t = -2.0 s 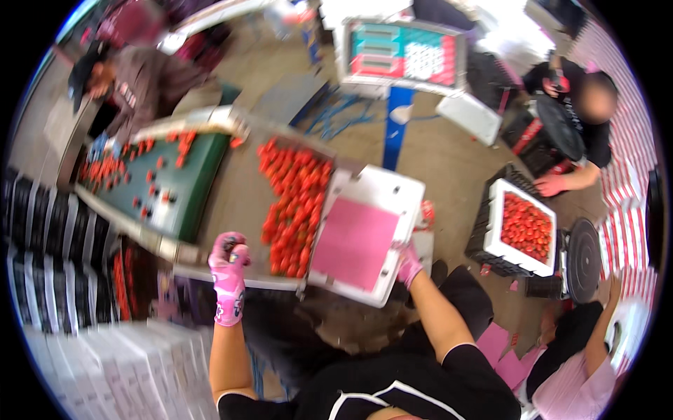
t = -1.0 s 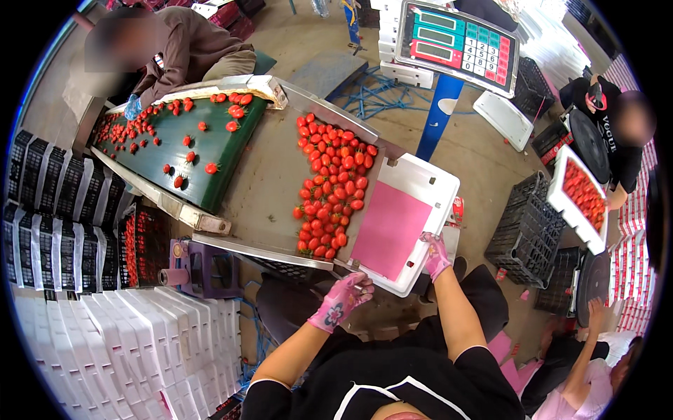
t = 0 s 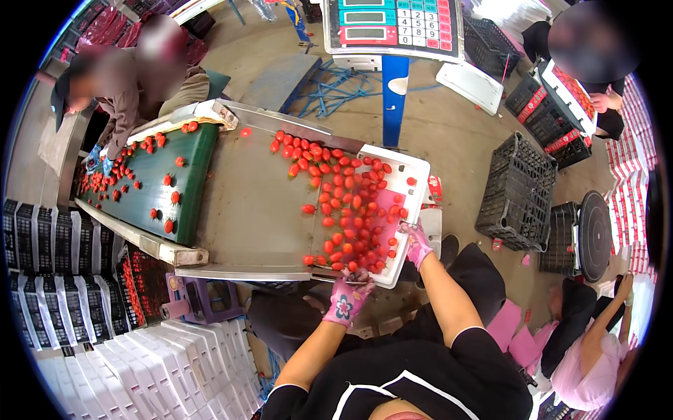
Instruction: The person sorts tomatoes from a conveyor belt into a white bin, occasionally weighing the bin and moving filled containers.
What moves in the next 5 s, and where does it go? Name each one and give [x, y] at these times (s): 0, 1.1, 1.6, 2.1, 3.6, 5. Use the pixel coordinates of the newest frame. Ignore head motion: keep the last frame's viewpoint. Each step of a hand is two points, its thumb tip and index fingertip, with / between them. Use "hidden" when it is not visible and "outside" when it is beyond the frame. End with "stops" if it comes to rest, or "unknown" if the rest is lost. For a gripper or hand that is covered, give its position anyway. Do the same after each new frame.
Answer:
metal chute gate: [345, 212] [330, 214] [320, 209] stops
left hand: [352, 268]/[352, 276] [347, 273]/[355, 279] [301, 282]/[305, 290] [345, 299]/[356, 299] [360, 304]/[365, 299] [351, 306]/[346, 296]
right hand: [400, 226]/[407, 215] [407, 227]/[413, 219] [417, 225]/[422, 215] [414, 202]/[414, 191] [399, 242]/[382, 223] [392, 260]/[392, 254]

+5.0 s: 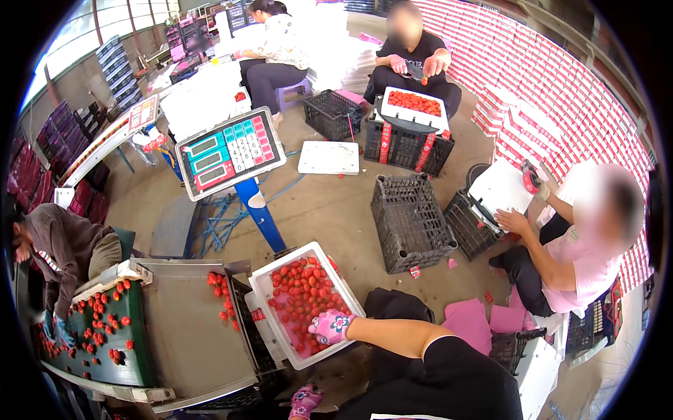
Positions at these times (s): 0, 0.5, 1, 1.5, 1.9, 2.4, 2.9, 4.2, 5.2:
red tomato with a pointed nub: hidden hidden hidden hidden [396, 286] [396, 286] [395, 287] [340, 331] [283, 365]
left hand: [323, 392]/[314, 387] [326, 390]/[325, 385] [325, 391]/[315, 386] [327, 391]/[318, 386] [321, 397]/[313, 392] [312, 403]/[304, 402] [317, 406]/[312, 406] [330, 339]/[325, 337] [276, 370]/[271, 371]
right hand: [320, 338]/[319, 334] [428, 123]/[426, 110] [344, 260]/[336, 244] [367, 248]/[360, 247] [381, 236]/[376, 236] [407, 294]/[408, 294] [393, 289]/[398, 285] [343, 332]/[327, 329] [325, 316]/[320, 305]

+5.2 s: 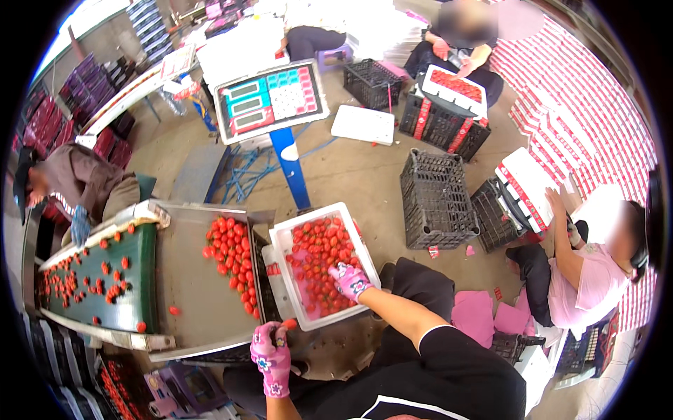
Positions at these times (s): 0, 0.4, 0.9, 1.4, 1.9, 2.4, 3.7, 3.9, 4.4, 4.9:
red tomato with a pointed nub: [289, 323] [277, 321] [302, 305] [321, 285] [325, 283] [311, 268] [246, 274] [236, 274] [239, 278] [226, 283]
a few red tomatoes: hidden [332, 244] [427, 180] hidden hidden hidden hidden hidden hidden hidden
left hand: [280, 329]/[275, 329] [265, 327]/[261, 326] [289, 314]/[285, 312] [306, 303]/[299, 301] [304, 300]/[299, 297] [286, 266]/[280, 262] [225, 265]/[222, 259] [216, 266]/[213, 259] [224, 269]/[218, 266] [215, 277]/[212, 276]
right hand: [334, 282]/[332, 270] [330, 247]/[326, 243] [436, 170]/[433, 173] [445, 133]/[452, 126] [465, 138]/[470, 132] [350, 294]/[341, 283] [354, 298]/[349, 289] [353, 300]/[348, 290] [354, 299]/[351, 290] [355, 300]/[352, 295]

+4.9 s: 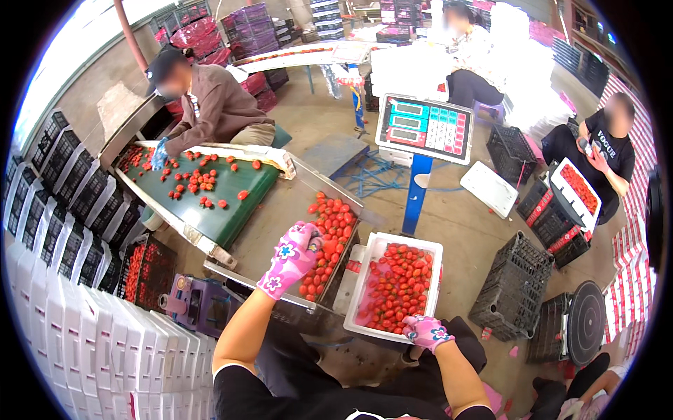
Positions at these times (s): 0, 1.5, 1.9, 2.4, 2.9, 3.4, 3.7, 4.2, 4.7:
red tomato with a pointed nub: [329, 247] [257, 145] [271, 152] [276, 147] stops
handful of red tomatoes: hidden hidden hidden hidden hidden hidden hidden [310, 237] [293, 230]
left hand: [319, 239]/[316, 237] [248, 145]/[250, 150] [262, 154]/[261, 157] [254, 156]/[254, 156] [293, 250]/[293, 242] [296, 281]/[291, 264] [290, 259]/[296, 258] [299, 217]/[313, 219] [286, 219]/[301, 221]
right hand: [408, 330]/[409, 325] [397, 334]/[398, 327] [398, 335]/[396, 327] [399, 333]/[397, 325] [405, 328]/[406, 321] [384, 313]/[384, 302] [318, 249]/[324, 229] [313, 219]/[325, 208] [291, 225]/[297, 219]

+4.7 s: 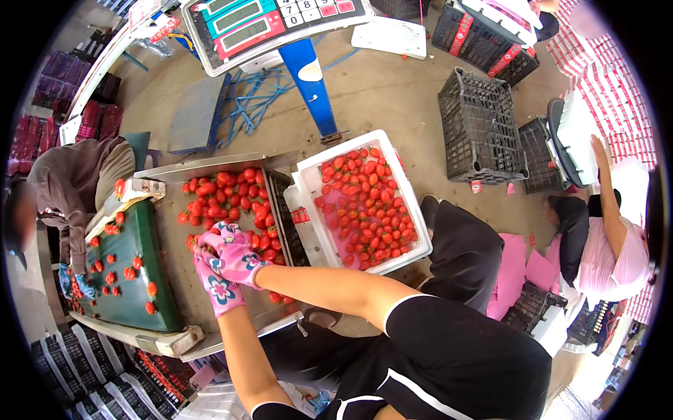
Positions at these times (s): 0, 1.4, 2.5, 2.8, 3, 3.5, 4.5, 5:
handful of red tomatoes: hidden hidden hidden hidden hidden [217, 209] [336, 200] hidden
left hand: [194, 246]/[210, 229] [208, 227]/[226, 209] [290, 222]/[290, 206] [234, 286]/[240, 279] [241, 272]/[256, 268] [197, 206]/[215, 183] [329, 195]/[320, 185] [269, 296]/[245, 282]
right hand: [203, 251]/[203, 236] [224, 222]/[225, 199] [334, 204]/[340, 178] [269, 249]/[257, 223] [237, 235]/[226, 198] [218, 206]/[219, 179] [331, 205]/[337, 184] [273, 245]/[263, 225]

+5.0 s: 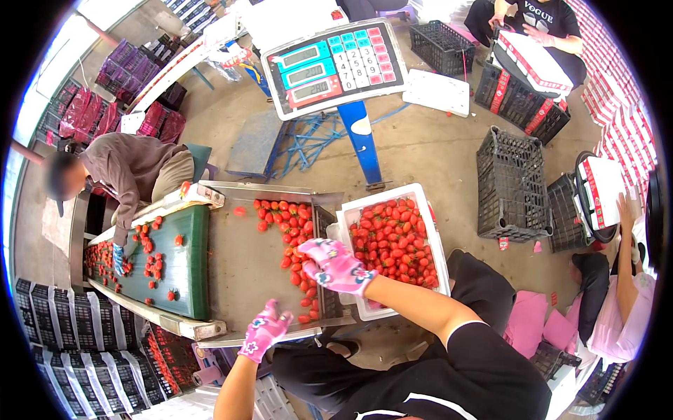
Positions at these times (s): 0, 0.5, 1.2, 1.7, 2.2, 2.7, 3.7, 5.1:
handful of red tomatoes: hidden [296, 277] [267, 241] [338, 244] hidden hidden hidden hidden
handful of red tomatoes: hidden hidden hidden hidden hidden [299, 283] [369, 240] hidden
left hand: [292, 314]/[273, 299] [288, 266]/[295, 263] [257, 235]/[270, 227] [330, 238]/[329, 231] [293, 276]/[284, 267] [279, 269]/[295, 270] [357, 227]/[367, 224] [397, 303]/[399, 301]
right hand: [305, 268]/[300, 251] [288, 258]/[283, 232] [264, 247]/[266, 230] [335, 251]/[337, 231] [350, 257]/[350, 234] [291, 268]/[287, 244] [375, 240]/[377, 219] [421, 241]/[422, 232]

